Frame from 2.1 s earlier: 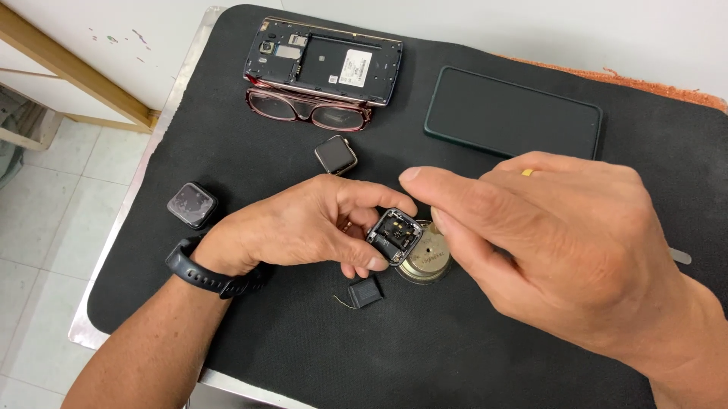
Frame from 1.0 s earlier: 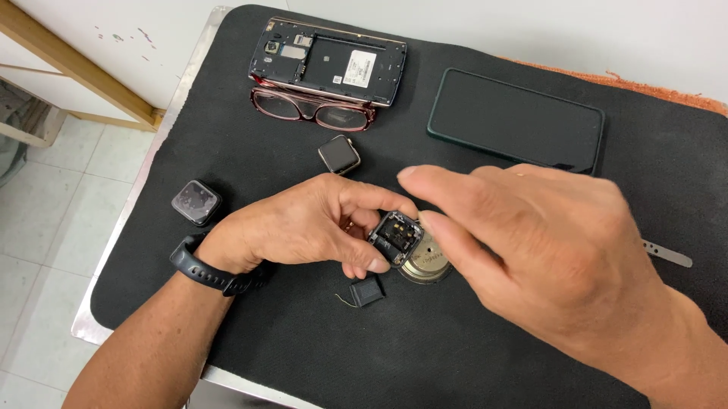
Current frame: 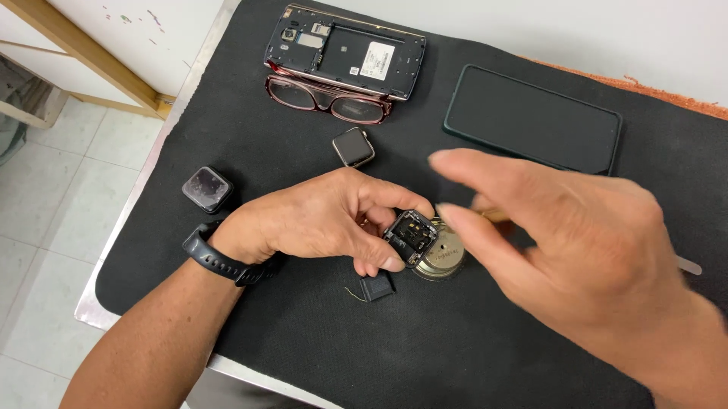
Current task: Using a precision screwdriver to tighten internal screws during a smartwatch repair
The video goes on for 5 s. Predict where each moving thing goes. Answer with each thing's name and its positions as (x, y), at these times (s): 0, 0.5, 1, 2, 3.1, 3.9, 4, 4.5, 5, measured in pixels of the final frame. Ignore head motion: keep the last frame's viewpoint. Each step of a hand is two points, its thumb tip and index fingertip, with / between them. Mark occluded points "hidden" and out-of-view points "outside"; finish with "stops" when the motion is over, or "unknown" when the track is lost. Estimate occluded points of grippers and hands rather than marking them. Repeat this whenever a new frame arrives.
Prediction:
gold precision screwdriver: (491, 216) (486, 219) (480, 221) hidden (482, 225) (451, 234) (489, 221) (448, 234) (490, 223)
left hand: (404, 270)/(443, 232) (402, 271)/(446, 228) (404, 271)/(443, 232) (403, 269)/(443, 225) (400, 268)/(437, 239) stops
right hand: (459, 197)/(454, 167) (463, 219)/(423, 186) (463, 202)/(439, 170) (467, 211)/(433, 177) (471, 207)/(441, 178) (463, 222)/(420, 195) (460, 198)/(453, 177) (461, 226)/(417, 199) (454, 187)/(457, 167)

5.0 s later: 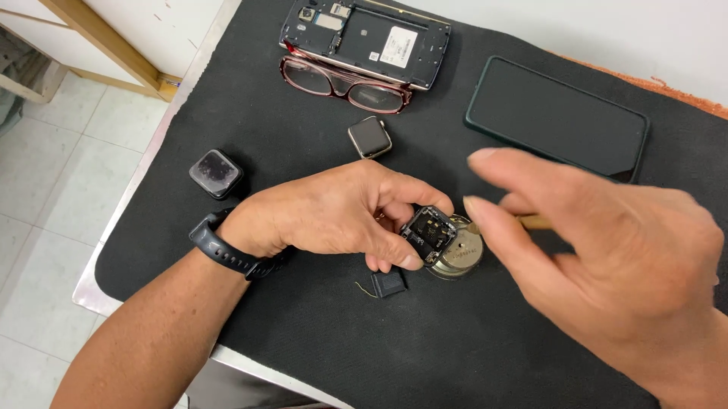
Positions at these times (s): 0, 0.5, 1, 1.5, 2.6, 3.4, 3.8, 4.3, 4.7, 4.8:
gold precision screwdriver: (526, 223) (516, 227) (526, 223) (520, 220) (508, 228) (513, 231) (525, 228) (515, 230) (510, 231) (527, 225)
right hand: (486, 183)/(494, 161) (496, 204)/(468, 175) (497, 193)/(492, 170) (506, 199)/(477, 162) (502, 220)/(465, 182) (490, 210)/(475, 182) (488, 199)/(487, 174) (494, 199)/(473, 172) (495, 220)/(464, 179) (489, 197)/(487, 167)

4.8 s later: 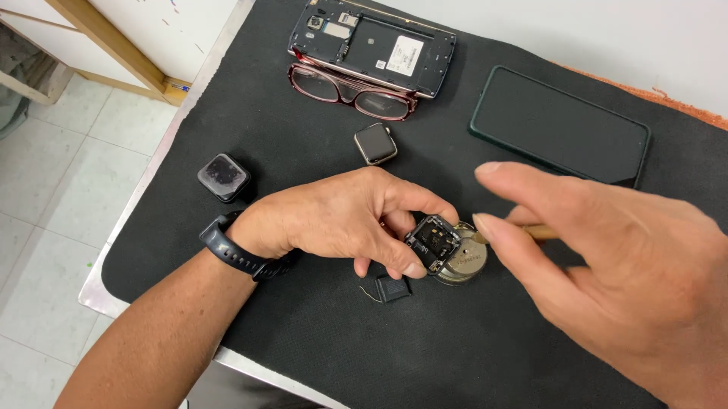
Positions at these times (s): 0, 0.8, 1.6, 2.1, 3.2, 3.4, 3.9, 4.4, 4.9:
gold precision screwdriver: (531, 233) (533, 236) (533, 233) (521, 234) (491, 243) (524, 234) (520, 237) (515, 242) (508, 246)
right hand: (494, 205)/(493, 177) (498, 209)/(495, 181) (494, 200)/(500, 176) (514, 213)/(487, 175) (502, 237)/(464, 202) (497, 201)/(488, 180) (506, 225)/(477, 184) (500, 217)/(477, 196) (496, 230)/(476, 200)

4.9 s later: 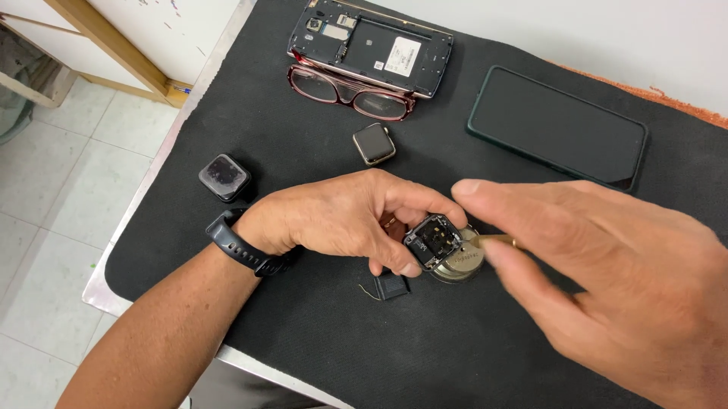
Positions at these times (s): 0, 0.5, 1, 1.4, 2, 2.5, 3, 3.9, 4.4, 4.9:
opened smartwatch body: (433, 241) (433, 242) (433, 242) (433, 242) (432, 243) (433, 245) (434, 245) (434, 243) (434, 227) (472, 252)
gold precision screwdriver: (505, 241) hidden hidden hidden hidden (505, 242) hidden hidden (535, 234) (504, 240)
left hand: (418, 278)/(470, 230) (417, 273)/(473, 232) (421, 277)/(470, 235) (420, 276)/(465, 231) (420, 277)/(465, 239) (421, 277)/(467, 239) (415, 278)/(471, 232) (418, 277)/(473, 236) (438, 281)/(474, 212) (459, 233)/(489, 184)
right hand: (493, 225)/(472, 195) (493, 235)/(464, 204) (496, 226)/(467, 206) (493, 215)/(473, 197) (493, 239)/(455, 212) (484, 226)/(475, 204) (479, 236)/(467, 210) (492, 225)/(462, 205) (506, 196)/(497, 173) (495, 224)/(476, 207)

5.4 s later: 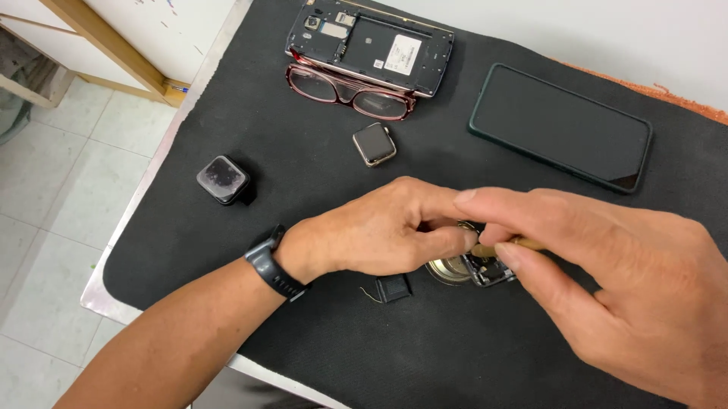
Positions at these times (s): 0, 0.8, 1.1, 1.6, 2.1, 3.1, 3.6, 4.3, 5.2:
opened smartwatch body: (487, 261) (463, 232) (461, 231) (445, 228) (485, 234) (444, 217) (449, 226) stops
gold precision screwdriver: (521, 244) (523, 217) (518, 237) (519, 242) (574, 247) (579, 240) (552, 259) (528, 259) (499, 251)
left hand: (468, 239)/(496, 247) (434, 223)/(481, 193) (438, 227)/(450, 241) (448, 226)/(455, 231) (494, 236)/(515, 213) (448, 214)/(468, 201) (454, 223)/(480, 202) (453, 223)/(478, 200) (452, 221)/(477, 197)
right hand: (499, 240)/(463, 202) (523, 217)/(487, 155) (506, 238)/(478, 181) (495, 235)/(481, 189) (557, 230)/(569, 166) (562, 226)/(575, 166) (535, 252)/(547, 221) (517, 251)/(518, 226) (495, 242)/(513, 223)

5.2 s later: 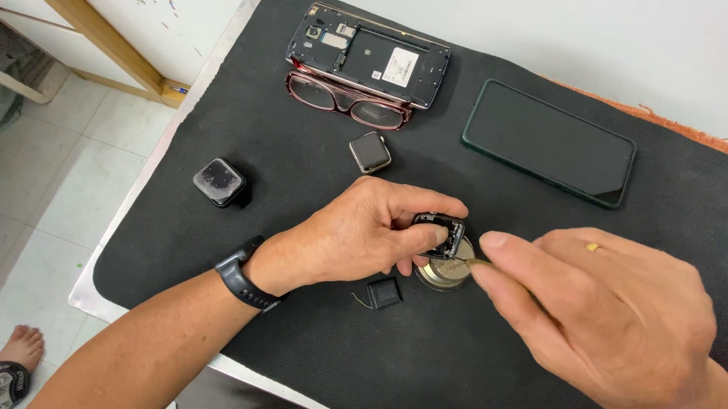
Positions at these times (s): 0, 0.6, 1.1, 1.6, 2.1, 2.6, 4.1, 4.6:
opened smartwatch body: (438, 235) (435, 234) (435, 232) (435, 233) (437, 238) (437, 240) (434, 251) (434, 249)
gold precision screwdriver: (487, 266) (482, 266) (477, 267) (521, 262) (561, 258) (537, 254) (505, 249) (483, 237)
left hand: (443, 233)/(467, 211) (444, 231)/(463, 209) (443, 229)/(462, 208) (442, 230)/(462, 206) (441, 237)/(470, 215) (442, 239)/(467, 215) (442, 241)/(468, 246) (442, 239)/(468, 246)
right hand: (483, 256)/(501, 239) (498, 262)/(482, 256) (482, 273)/(484, 246) (492, 268)/(482, 250) (553, 251)/(573, 211) (530, 252)/(539, 213) (509, 232)/(475, 202) (506, 233)/(428, 193)

